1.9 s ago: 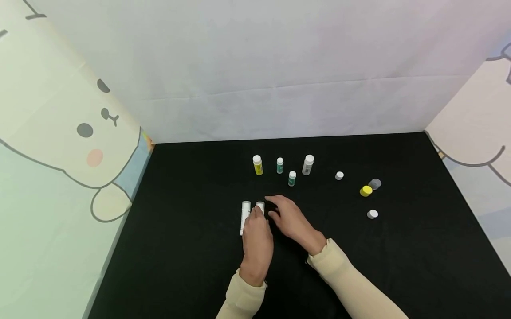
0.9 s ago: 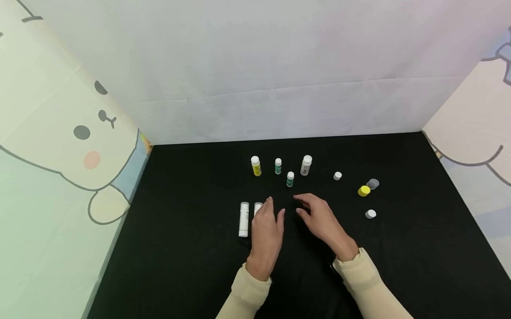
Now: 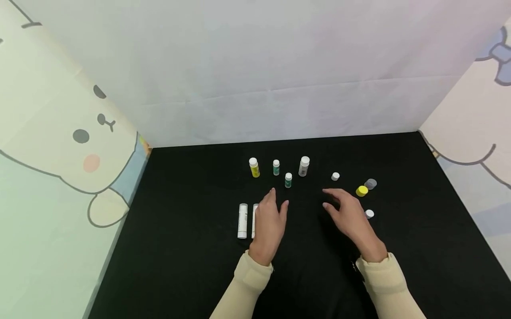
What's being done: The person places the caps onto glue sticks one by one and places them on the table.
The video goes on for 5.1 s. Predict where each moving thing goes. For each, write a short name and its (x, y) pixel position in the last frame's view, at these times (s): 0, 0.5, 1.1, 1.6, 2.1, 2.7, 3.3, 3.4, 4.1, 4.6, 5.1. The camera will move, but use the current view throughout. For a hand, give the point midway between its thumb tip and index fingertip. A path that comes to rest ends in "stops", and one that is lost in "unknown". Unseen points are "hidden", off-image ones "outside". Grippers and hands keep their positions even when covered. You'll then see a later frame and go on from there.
small green glue stick: (288, 180) (288, 180) (288, 180) (288, 180) (288, 180) (288, 180) (290, 180) (290, 180) (290, 182) (293, 189) (293, 194)
small white cap: (370, 214) (370, 214) (370, 214) (370, 214) (370, 214) (370, 214) (367, 214) (368, 214) (366, 212) (362, 209) (358, 207)
left hand: (282, 196) (285, 189) (287, 182) (287, 182) (288, 181) (291, 183) (291, 182) (292, 183) (292, 187) (296, 193) (296, 197)
right hand: (327, 199) (346, 200) (359, 203) unknown

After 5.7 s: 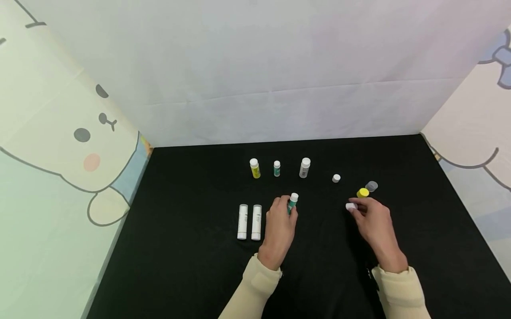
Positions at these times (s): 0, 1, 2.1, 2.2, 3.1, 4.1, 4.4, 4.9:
small green glue stick: (292, 202) (291, 209) (289, 215) (289, 215) (287, 218) stops
small white cap: (350, 206) (331, 204) (311, 204) (309, 205) (298, 208) (295, 211) stops
left hand: (296, 206) (295, 213) (293, 218) (293, 218) (293, 221) (294, 220) (294, 222) (296, 226)
right hand: (353, 207) (335, 204) (314, 203) (312, 204) (300, 207) (297, 211) (297, 213) (296, 216)

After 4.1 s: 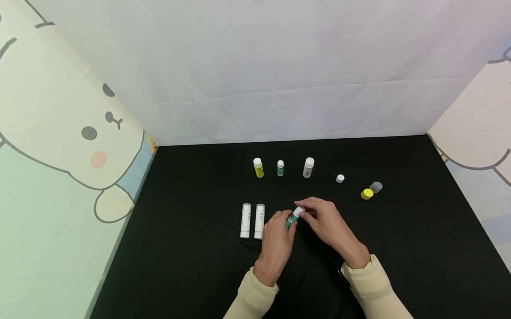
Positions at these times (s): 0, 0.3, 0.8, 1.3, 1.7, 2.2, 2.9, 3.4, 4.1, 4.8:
small green glue stick: (291, 220) (292, 219) (294, 220) (294, 220) (295, 221) (294, 221) (288, 217) (285, 219) (281, 222) (280, 219)
small white cap: (298, 211) (298, 213) (299, 214) (298, 215) (299, 215) (299, 214) (292, 210) (286, 206) (279, 209) (278, 209)
left hand: (297, 220) (297, 222) (299, 226) (298, 227) (299, 227) (299, 226) (292, 221) (283, 220) (281, 226) (280, 226)
right hand: (300, 211) (300, 213) (299, 215) (298, 217) (299, 219) (299, 216) (291, 210) (286, 207) (280, 211) (278, 210)

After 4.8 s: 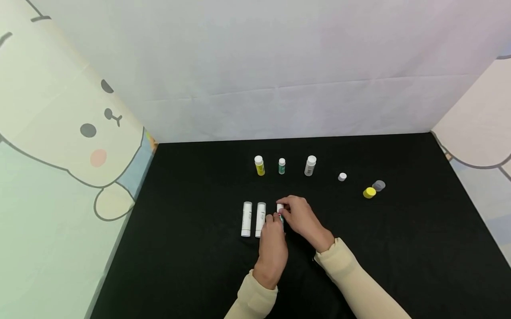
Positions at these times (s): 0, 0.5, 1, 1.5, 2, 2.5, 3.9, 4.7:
left hand: (281, 225) (283, 226) (283, 225) (283, 222) (282, 214) (268, 202) (244, 182) (243, 173)
right hand: (280, 209) (280, 209) (280, 208) (291, 206) (310, 203) (325, 199) (356, 195) (369, 194)

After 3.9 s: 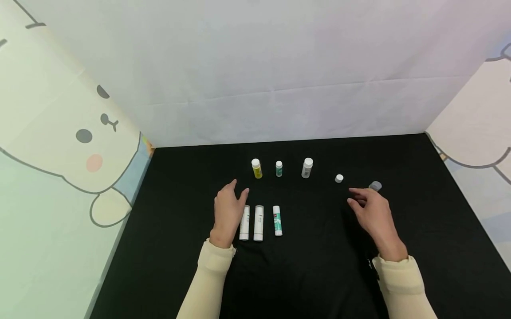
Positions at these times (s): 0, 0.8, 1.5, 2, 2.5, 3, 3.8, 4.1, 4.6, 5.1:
yellow glue stick: (256, 168) (256, 168) (256, 168) (256, 168) (256, 168) (256, 168) (254, 170) (253, 170) (251, 173) (246, 175)
left hand: (241, 185) (240, 176) (243, 170) (247, 166) (252, 166) (256, 168) (254, 168) (252, 169) (251, 172) (246, 175)
right hand: (353, 196) (365, 195) (370, 194) (370, 196) (369, 196) (368, 196) (368, 194) (368, 193) (365, 191) (362, 192)

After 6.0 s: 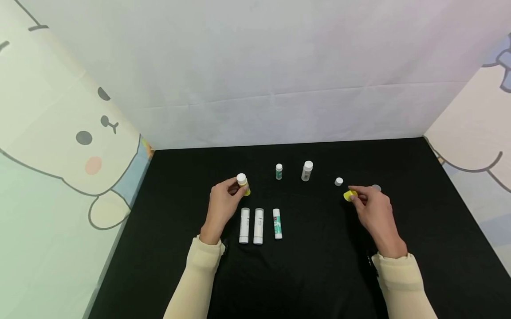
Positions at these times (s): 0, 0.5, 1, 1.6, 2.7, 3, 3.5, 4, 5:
yellow glue stick: (244, 184) (246, 190) (251, 196) (257, 202) (272, 211) (276, 212) (279, 214) (282, 216) (286, 220)
yellow cap: (350, 195) (342, 197) (335, 196) (329, 196) (320, 198) (317, 198) (313, 200) (303, 203) (294, 209)
left hand: (244, 184) (246, 191) (251, 197) (259, 204) (274, 212) (277, 214) (283, 216) (285, 217) (290, 221)
right hand: (354, 193) (346, 195) (341, 195) (333, 195) (325, 198) (322, 199) (316, 201) (306, 204) (296, 210)

